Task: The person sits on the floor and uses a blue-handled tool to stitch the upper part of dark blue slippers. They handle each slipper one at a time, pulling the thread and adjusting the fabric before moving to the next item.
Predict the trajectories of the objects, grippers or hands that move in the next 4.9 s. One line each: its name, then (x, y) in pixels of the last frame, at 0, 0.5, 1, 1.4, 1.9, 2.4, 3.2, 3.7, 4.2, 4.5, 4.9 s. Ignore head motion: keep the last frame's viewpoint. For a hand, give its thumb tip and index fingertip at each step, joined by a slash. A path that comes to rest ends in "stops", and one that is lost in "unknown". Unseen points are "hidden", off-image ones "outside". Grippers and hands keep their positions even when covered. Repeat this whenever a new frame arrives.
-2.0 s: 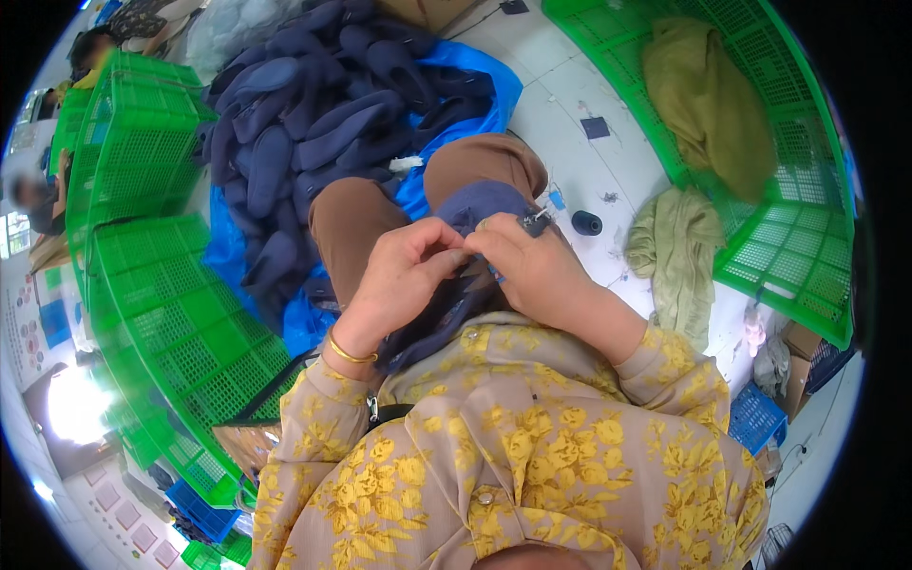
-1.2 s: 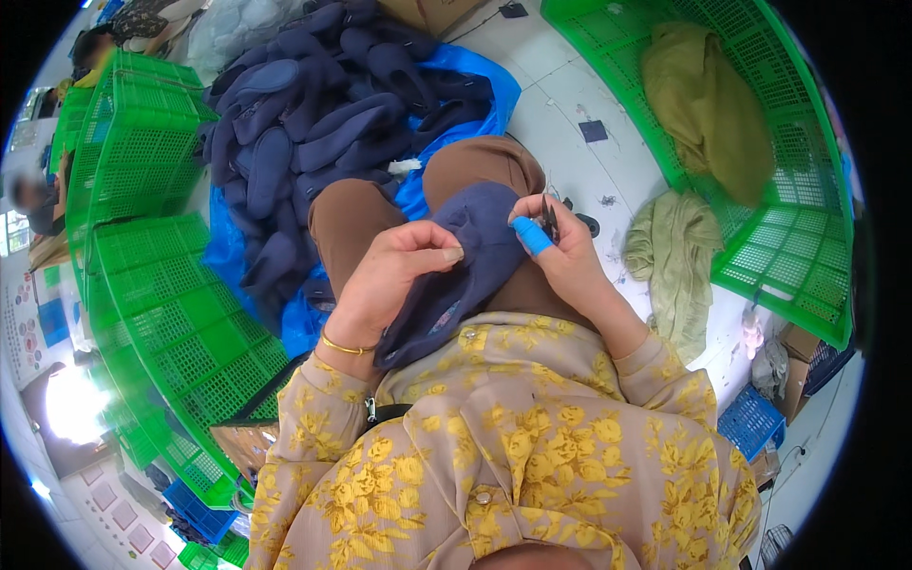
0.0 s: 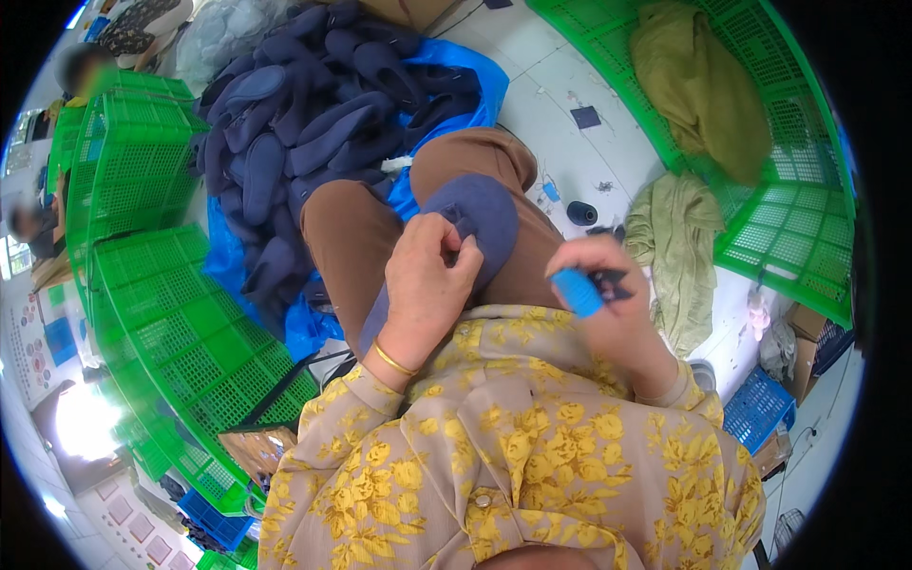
dark blue slipper with bow: (467, 239) (469, 240) (462, 232) (461, 243) (443, 265) (338, 228) hidden hidden hidden hidden hidden
black thread snips: (610, 285) (562, 257) (514, 240) (523, 236) (560, 227) (503, 242) (564, 186) (656, 244) (618, 215) (545, 214) (544, 217)
left hand: (465, 240)/(447, 245) (465, 254)/(461, 254) (461, 260)/(460, 258) (450, 266)/(450, 261) (407, 299)/(394, 256) (348, 281)/(325, 258) (195, 324)/(204, 313) (361, 264)/(362, 256) (363, 260)/(366, 253) (355, 263)/(359, 255) (352, 271)/(353, 257)
right hand: (557, 281)/(552, 266) (505, 302)/(504, 267) (513, 271)/(512, 258) (512, 269)/(516, 241) (523, 273)/(499, 248) (483, 247)/(476, 230) (547, 198)/(543, 180) (642, 253)/(642, 233) (609, 209)/(612, 211) (555, 212)/(554, 212) (551, 216)/(552, 219)

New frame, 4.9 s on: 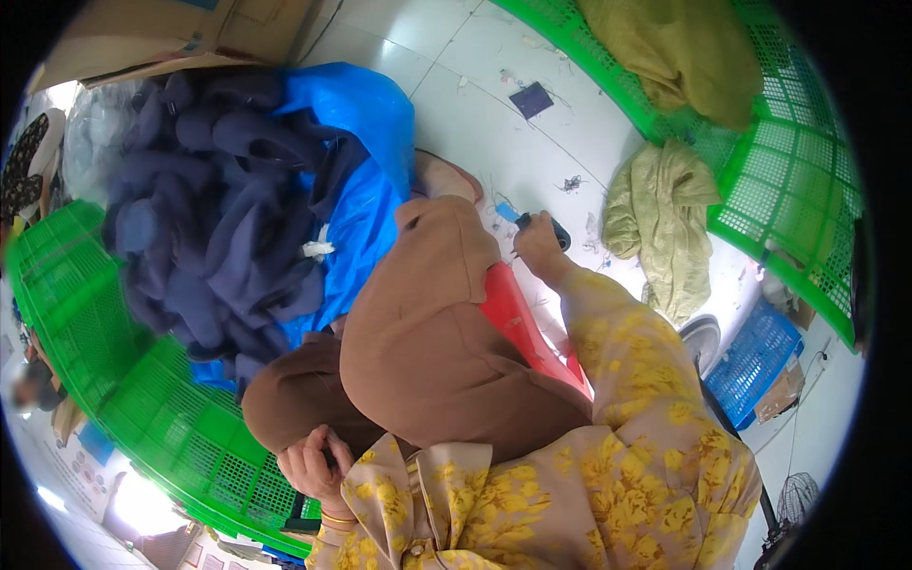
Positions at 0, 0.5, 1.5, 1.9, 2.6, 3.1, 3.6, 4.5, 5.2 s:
black thread snips: (519, 245) (590, 294) (539, 269) (614, 407) (714, 452) (677, 307) (542, 500) (505, 520) (519, 530)
left hand: (326, 435)/(321, 429) (339, 429)/(340, 427) (332, 431)/(329, 426) (442, 468)/(453, 457) (404, 567)/(427, 563) (405, 518)/(419, 505) (452, 526)/(452, 507) (449, 529)/(458, 515) (361, 560)/(383, 560)
right hand: (526, 244)/(527, 245) (568, 297)/(571, 290) (531, 272)/(535, 276) (582, 414)/(585, 416) (688, 443)/(685, 452) (667, 304)/(677, 293) (491, 500)/(509, 497) (459, 519)/(481, 513) (464, 532)/(471, 521)

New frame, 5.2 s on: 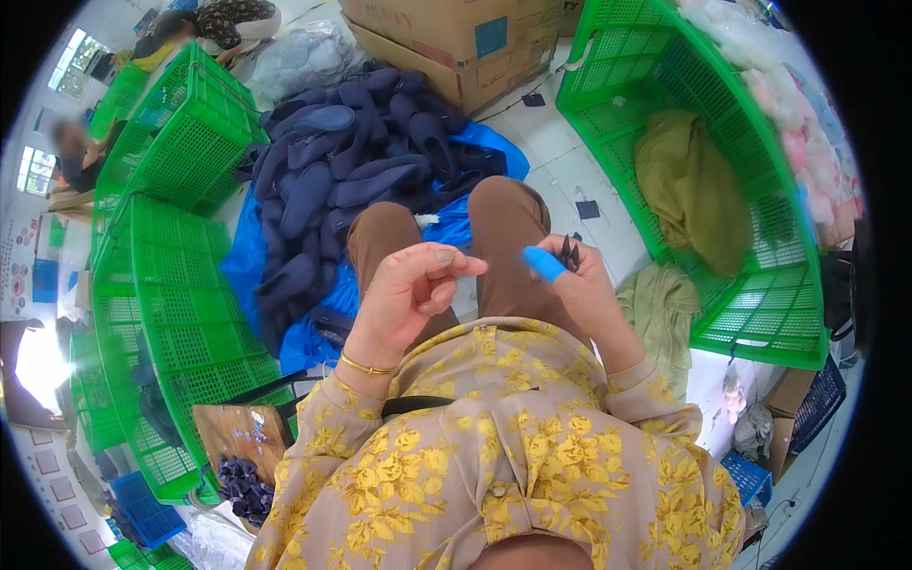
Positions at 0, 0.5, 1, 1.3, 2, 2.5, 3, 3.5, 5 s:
black thread snips: (569, 255) (599, 249) (606, 248) (589, 252) (533, 285) (522, 281) (504, 316) (506, 306) (511, 314)
needle with dark sewing thread: (487, 264) hidden hidden hidden hidden hidden hidden (465, 320) (467, 319)
left hand: (439, 251)/(455, 263) (482, 317)/(493, 322) (592, 513)/(593, 497) (597, 524)/(594, 506) (482, 268)/(495, 276) (480, 278)/(489, 282) (466, 305)/(473, 303) (448, 337)/(454, 329) (447, 331)/(456, 323)
right hand: (530, 256)/(531, 265) (571, 243)/(573, 245) (592, 254)/(589, 247) (576, 260)/(570, 255) (509, 304)/(508, 296) (497, 294)/(499, 285) (497, 337)/(479, 315) (478, 322)/(468, 323) (478, 322)/(477, 320)

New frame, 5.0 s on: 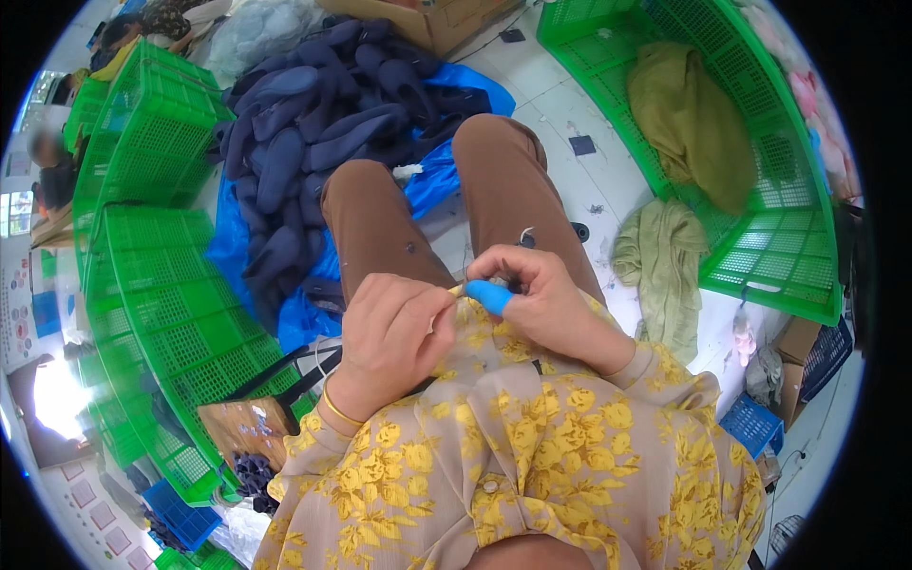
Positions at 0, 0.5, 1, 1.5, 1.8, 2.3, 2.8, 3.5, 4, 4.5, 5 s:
black thread snips: (512, 278) (511, 280) (513, 275) (530, 252) (513, 245) (516, 250) (505, 259) (495, 266) (501, 265) (512, 254) (509, 251)
needle with dark sewing thread: (460, 289) (466, 290) (459, 288) (463, 278) (466, 258) (464, 265) (456, 260) (460, 268) (449, 272) (461, 268) (464, 265)
left hand: (438, 306)/(446, 298) (443, 308)/(461, 293) (421, 280)/(425, 278) (411, 289)/(413, 281) (451, 359)/(458, 342) (450, 272)/(451, 259) (447, 257)/(459, 246) (450, 262)/(449, 257) (409, 252)/(412, 254) (399, 238)/(402, 236) (451, 275)/(456, 260)
right hand: (473, 291)/(472, 288) (472, 302)/(474, 304) (472, 298)/(476, 300) (484, 267)/(482, 265) (478, 255)/(472, 252) (478, 262)/(464, 254) (470, 275)/(455, 270) (467, 283)/(458, 277) (466, 285)/(468, 284) (475, 270)/(474, 275) (473, 269)/(475, 278)

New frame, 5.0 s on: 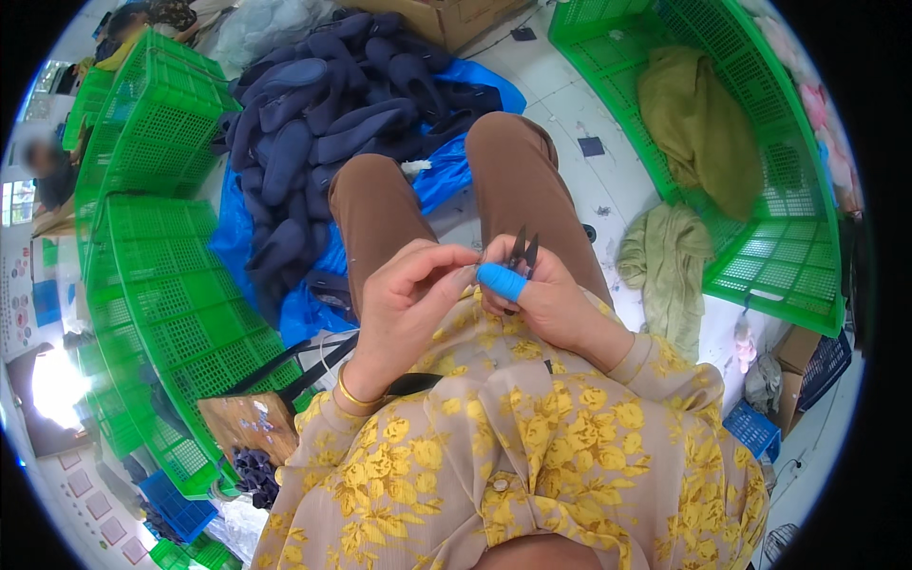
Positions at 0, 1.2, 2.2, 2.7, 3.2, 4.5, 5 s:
needle with dark sewing thread: (477, 265) (471, 261) hidden hidden hidden (748, 111) (687, 152)
left hand: (464, 275)/(469, 260) (448, 253)/(456, 252) (554, 218)/(551, 214) (522, 169)/(522, 165) (525, 69)/(523, 61) (681, 96)/(695, 126) (658, 143)/(665, 164)
right hand: (486, 270)/(488, 279) (499, 274)/(491, 260) unknown

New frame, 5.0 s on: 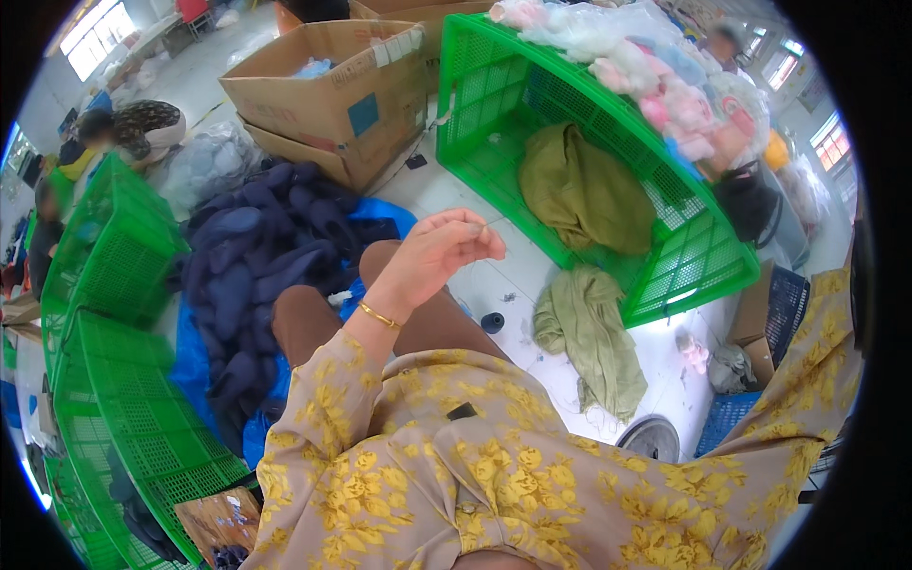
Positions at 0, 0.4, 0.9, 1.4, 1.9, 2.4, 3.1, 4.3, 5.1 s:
black thread snips: (671, 99) (605, 181) (536, 257) (545, 243) (495, 255) (428, 301) (410, 326) (403, 340) (397, 331)
needle with dark sewing thread: (496, 222) (529, 236) (515, 256) (510, 252) (456, 278) hidden hidden hidden hidden
left hand: (473, 226)/(481, 238) (501, 241)/(508, 251) (491, 237)/(500, 245) (496, 235)/(504, 245) (425, 264)/(435, 276) (385, 305)/(392, 300) (379, 353)/(373, 350) (364, 356)/(352, 367) (350, 350)/(341, 359)

